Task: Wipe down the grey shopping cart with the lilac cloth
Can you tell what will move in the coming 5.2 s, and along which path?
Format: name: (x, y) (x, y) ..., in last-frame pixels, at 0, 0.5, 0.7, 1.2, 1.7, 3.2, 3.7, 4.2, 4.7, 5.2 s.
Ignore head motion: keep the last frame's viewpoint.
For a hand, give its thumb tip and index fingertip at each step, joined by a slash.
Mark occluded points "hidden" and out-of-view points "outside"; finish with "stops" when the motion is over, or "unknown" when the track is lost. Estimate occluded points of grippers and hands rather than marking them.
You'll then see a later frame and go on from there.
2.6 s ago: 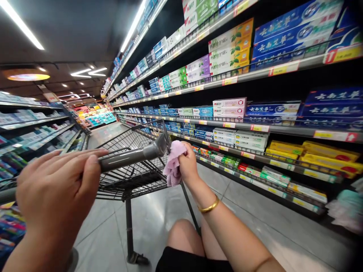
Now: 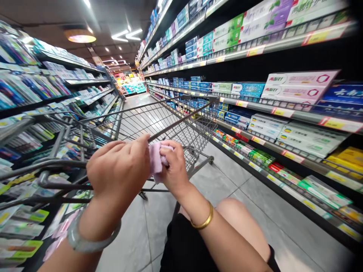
grey shopping cart: (149, 144) (142, 154) (138, 159) (147, 148) (147, 148) (149, 148) (150, 148) (152, 152) (154, 152) (162, 152)
lilac cloth: (157, 160) (153, 159) (162, 153) (147, 169) (161, 169) (181, 151) (184, 144) (188, 144) (195, 152) (191, 157)
right hand: (163, 159)/(158, 152) (165, 156)/(158, 151) (170, 153)/(165, 146) (153, 179)/(145, 179) (169, 170)/(161, 170) (192, 155)/(184, 152) (191, 142)/(186, 139) (201, 147)/(192, 143) (207, 153)/(198, 149) (199, 159)/(191, 155)

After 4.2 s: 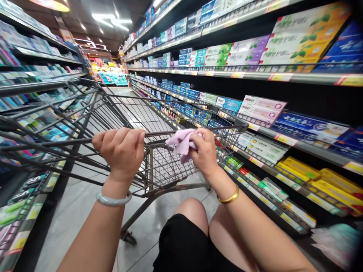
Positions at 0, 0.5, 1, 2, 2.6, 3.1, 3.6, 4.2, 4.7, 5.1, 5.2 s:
grey shopping cart: (147, 147) (150, 147) (158, 148) (152, 147) (154, 149) (165, 146) (175, 143) (179, 140) (180, 138) (183, 138) (185, 137)
lilac cloth: (182, 143) (187, 151) (183, 156) (171, 177) (189, 175) (206, 167) (223, 157) (224, 163) (234, 160) (251, 151) (244, 159)
left hand: (142, 135)/(142, 135) (137, 135)/(137, 140) (186, 134)/(182, 136) (183, 134)/(176, 139) (182, 136)/(174, 141) unknown
right hand: (194, 147)/(187, 142) (198, 153)/(191, 149) (191, 158)/(183, 154) (175, 178)/(172, 173) (197, 175)/(191, 171) (213, 171)/(208, 165) (235, 165)/(230, 157) (233, 168)/(226, 161) (246, 165)/(240, 158) (264, 155)/(260, 147) (252, 167)/(245, 161)

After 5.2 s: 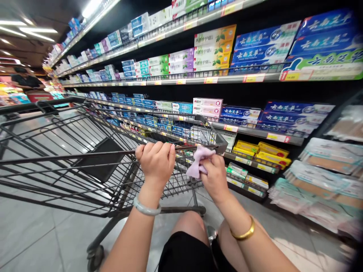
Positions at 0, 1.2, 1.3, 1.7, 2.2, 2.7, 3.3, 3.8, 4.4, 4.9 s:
grey shopping cart: (125, 162) (130, 163) (131, 164) (132, 163) (132, 162) (134, 163) (138, 162) (137, 161) (136, 162) (133, 162)
lilac cloth: (198, 162) (187, 169) (192, 165) (195, 169) (201, 163) (198, 169) (202, 168) (201, 170) (196, 174) (190, 183)
right hand: (206, 167)/(199, 163) (195, 173)/(186, 165) (198, 171)/(189, 160) (198, 174)/(191, 166) (202, 171)/(197, 164) (204, 173)/(198, 169) (206, 172)/(200, 169) (206, 174)/(201, 170) (198, 178)/(195, 176) (192, 192)/(193, 190)

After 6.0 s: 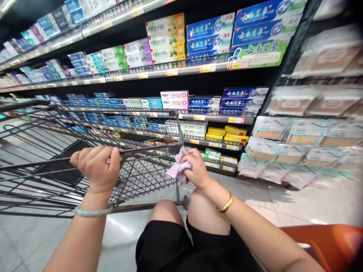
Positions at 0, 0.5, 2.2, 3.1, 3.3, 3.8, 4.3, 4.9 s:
grey shopping cart: (94, 166) (93, 166) (98, 160) (80, 161) stops
lilac cloth: (179, 167) (180, 173) (172, 156) (169, 154) stops
left hand: (117, 152)/(116, 160) (116, 149)/(121, 149) (140, 133)/(150, 138) (137, 106)/(149, 128) (153, 123)/(148, 113) (148, 155)/(117, 97) (142, 167)/(104, 102) (148, 168)/(127, 116)
right hand: (186, 168)/(180, 165) (185, 169)/(180, 166) (154, 132)/(161, 143) (158, 114)/(156, 113) (168, 113)/(167, 102) (184, 137)/(194, 90) (190, 151)/(200, 91) (188, 154)/(193, 110)

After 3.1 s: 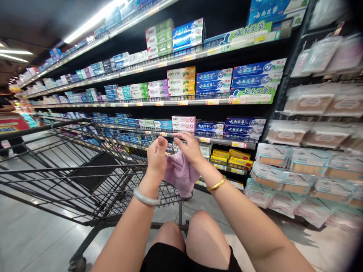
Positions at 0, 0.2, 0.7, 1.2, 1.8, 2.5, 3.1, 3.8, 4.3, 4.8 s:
grey shopping cart: (116, 172) (117, 171) (117, 171) (117, 171) (117, 171) (117, 171) (117, 171) (113, 171) (110, 171) (105, 169)
lilac cloth: (180, 172) (180, 172) (180, 172) (180, 172) (180, 172) (180, 172) (174, 171) (174, 172) (157, 176) (135, 192)
left hand: (164, 136)/(167, 150) (172, 147)/(168, 139) (168, 172)/(155, 132) (163, 180)/(151, 138) (166, 182)/(158, 143) (168, 191)/(170, 174) (172, 192)/(162, 204) (166, 167)/(162, 172) (151, 173)/(149, 177) (128, 171)/(127, 179)
right hand: (173, 139)/(171, 137) (182, 140)/(182, 131) (195, 160)/(203, 128) (199, 171)/(207, 133) (197, 174)/(202, 141) (196, 186)/(194, 163) (179, 181)/(179, 171) (175, 175)/(171, 163) (155, 180)/(154, 170) (126, 203)/(133, 175)

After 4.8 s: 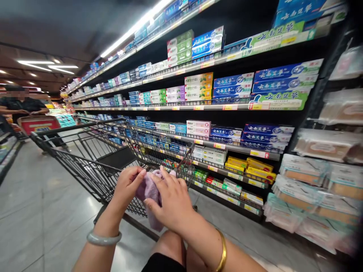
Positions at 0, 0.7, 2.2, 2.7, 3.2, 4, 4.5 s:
grey shopping cart: (129, 168) (127, 172) (126, 173) (126, 173) (126, 173) (117, 169) (131, 166)
lilac cloth: (152, 192) (141, 194) (131, 191) (131, 191) (131, 191) (132, 181) (155, 190)
left hand: (147, 171)/(145, 178) (137, 176)/(136, 178) (172, 216)/(161, 232) (72, 151)/(122, 197) (104, 174)/(135, 204) (84, 190)/(117, 195) (147, 168)/(151, 169)
right hand: (144, 202)/(151, 176) (156, 185)/(153, 180) (183, 212)/(191, 214) (224, 141)/(213, 182) (214, 154)/(207, 187) (149, 171)/(145, 169) (157, 195)/(155, 189)

